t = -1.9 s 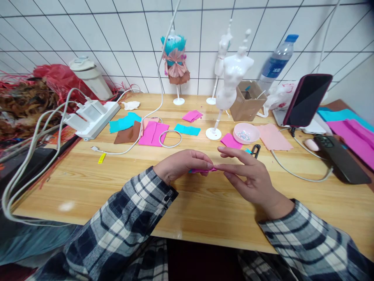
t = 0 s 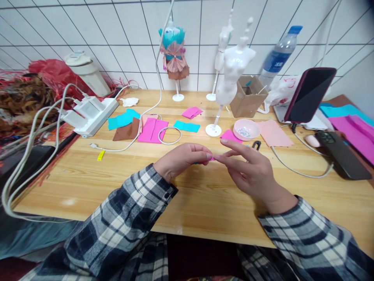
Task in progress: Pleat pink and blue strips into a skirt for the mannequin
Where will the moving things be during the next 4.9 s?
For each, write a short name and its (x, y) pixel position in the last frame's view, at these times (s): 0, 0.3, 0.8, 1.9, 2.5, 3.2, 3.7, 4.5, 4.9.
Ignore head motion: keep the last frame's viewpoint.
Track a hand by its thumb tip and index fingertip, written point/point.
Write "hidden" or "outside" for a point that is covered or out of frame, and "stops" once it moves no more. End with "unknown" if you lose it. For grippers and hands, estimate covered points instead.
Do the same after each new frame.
left hand: (215, 159)/(213, 162) (215, 156)/(212, 160) (209, 160)/(210, 161) (213, 161)/(211, 163) (209, 164)/(206, 162) (201, 162)/(202, 165) (202, 161)/(203, 164) (200, 164)/(198, 168) (199, 172)/(201, 170)
right hand: (231, 164)/(215, 158) (232, 162)/(218, 153) (218, 159)/(214, 159) (216, 161)/(215, 162) (218, 163)/(217, 164) (220, 163)/(217, 165) (220, 162)/(217, 165) (219, 169)/(216, 168) (225, 169)/(212, 163)

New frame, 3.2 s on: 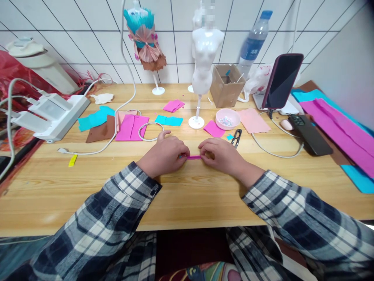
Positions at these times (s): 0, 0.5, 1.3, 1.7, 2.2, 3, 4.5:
pink and blue pleated paper skirt: (193, 158) (194, 157) (193, 159) (192, 160) (186, 158) (184, 160) (191, 151)
left hand: (185, 156)/(187, 159) (186, 155)/(187, 158) (184, 158)/(182, 163) (183, 167)/(185, 164) (170, 168)/(176, 157) (177, 163)/(181, 157) (193, 143)/(194, 148)
right hand: (204, 155)/(201, 157) (204, 154)/(201, 157) (203, 161)/(201, 161) (208, 161)/(196, 156) (204, 163)/(194, 160) (209, 155)/(196, 144) (197, 140)/(195, 145)

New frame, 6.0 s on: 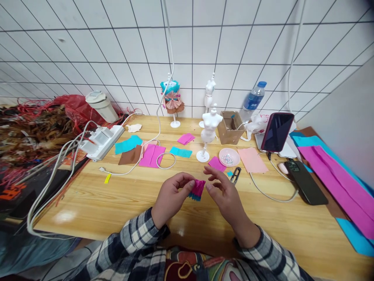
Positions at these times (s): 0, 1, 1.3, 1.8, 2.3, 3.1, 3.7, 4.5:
pink and blue pleated paper skirt: (197, 190) (198, 196) (200, 196) (199, 194) (201, 192) (201, 195) (203, 183) (221, 159)
white miniature mannequin on a stand: (208, 134) (208, 134) (208, 134) (208, 134) (208, 134) (208, 134) (208, 134) (216, 152)
left hand: (195, 181)/(195, 183) (200, 189)/(196, 174) (200, 192)/(197, 176) (199, 189)/(196, 172) (199, 186)/(195, 169) (202, 187)/(197, 169) (197, 171)/(193, 156) (220, 148)/(223, 134)
right hand: (206, 185)/(204, 173) (201, 193)/(206, 177) (204, 190)/(210, 182) (204, 188)/(200, 185) (205, 187)/(200, 181) (203, 186)/(204, 187) (210, 176)/(208, 176) (226, 153)/(225, 153)

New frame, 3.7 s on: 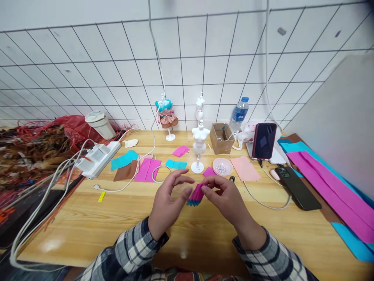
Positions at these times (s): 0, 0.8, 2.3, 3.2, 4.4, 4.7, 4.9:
pink and blue pleated paper skirt: (196, 195) (208, 170) (199, 180) (200, 179) (202, 181) stops
white miniature mannequin on a stand: (199, 146) (202, 165) (197, 178) (198, 175) (200, 179) stops
left hand: (189, 183)/(186, 168) (207, 161)/(211, 147) (195, 165)/(200, 154) (196, 165)/(197, 151) (204, 169)/(203, 158) stops
right hand: (202, 187)/(201, 187) (212, 164)/(212, 164) (206, 167)/(208, 169) (206, 169)/(208, 168) stops

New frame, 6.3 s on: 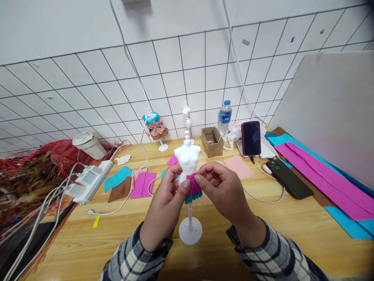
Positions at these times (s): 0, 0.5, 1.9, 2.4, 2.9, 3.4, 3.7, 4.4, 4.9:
left hand: (191, 179)/(190, 168) (192, 183)/(191, 168) (187, 181)/(191, 170) (183, 176)/(184, 167) (182, 181)/(181, 168) (185, 182)/(184, 171) (188, 184)/(186, 170) (186, 183)/(186, 169) (192, 192)/(184, 168)
right hand: (195, 177)/(198, 178) (194, 181)/(197, 180) (196, 179)/(199, 173) (197, 178)/(201, 174) (194, 185)/(196, 182) (195, 186)/(197, 181) (195, 186)/(199, 180) (199, 183)/(199, 181) (194, 189)/(196, 186)

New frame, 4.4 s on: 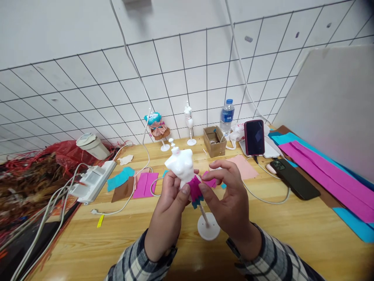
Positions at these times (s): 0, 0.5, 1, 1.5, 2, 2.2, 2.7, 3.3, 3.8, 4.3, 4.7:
pink and blue pleated paper skirt: (196, 191) (197, 189) (193, 181) (195, 182) (196, 181) (195, 183) (195, 182) (191, 187) (192, 204) (205, 195) (205, 189)
white miniature mannequin on a stand: (190, 185) (188, 188) (182, 187) (186, 189) (187, 189) (186, 188) (185, 185) (182, 191) (182, 196) (168, 184) (175, 194)
left hand: (189, 183)/(188, 169) (195, 192)/(187, 168) (194, 192)/(177, 166) (197, 195)/(189, 172) (197, 195)/(189, 171) (194, 191)/(189, 170) (190, 187)/(190, 173) (183, 185)/(183, 173) (179, 185)/(181, 176) (165, 168)/(163, 168) (177, 185)/(174, 181)
right hand: (201, 183)/(202, 181) (196, 190)/(198, 186) (191, 192)/(190, 186) (199, 187)/(194, 185) (199, 186)/(196, 186) (198, 186)/(197, 189) (196, 186)/(196, 190) (194, 191)/(195, 184) (192, 194)/(194, 194) (209, 187)/(208, 184) (209, 185)/(211, 190)

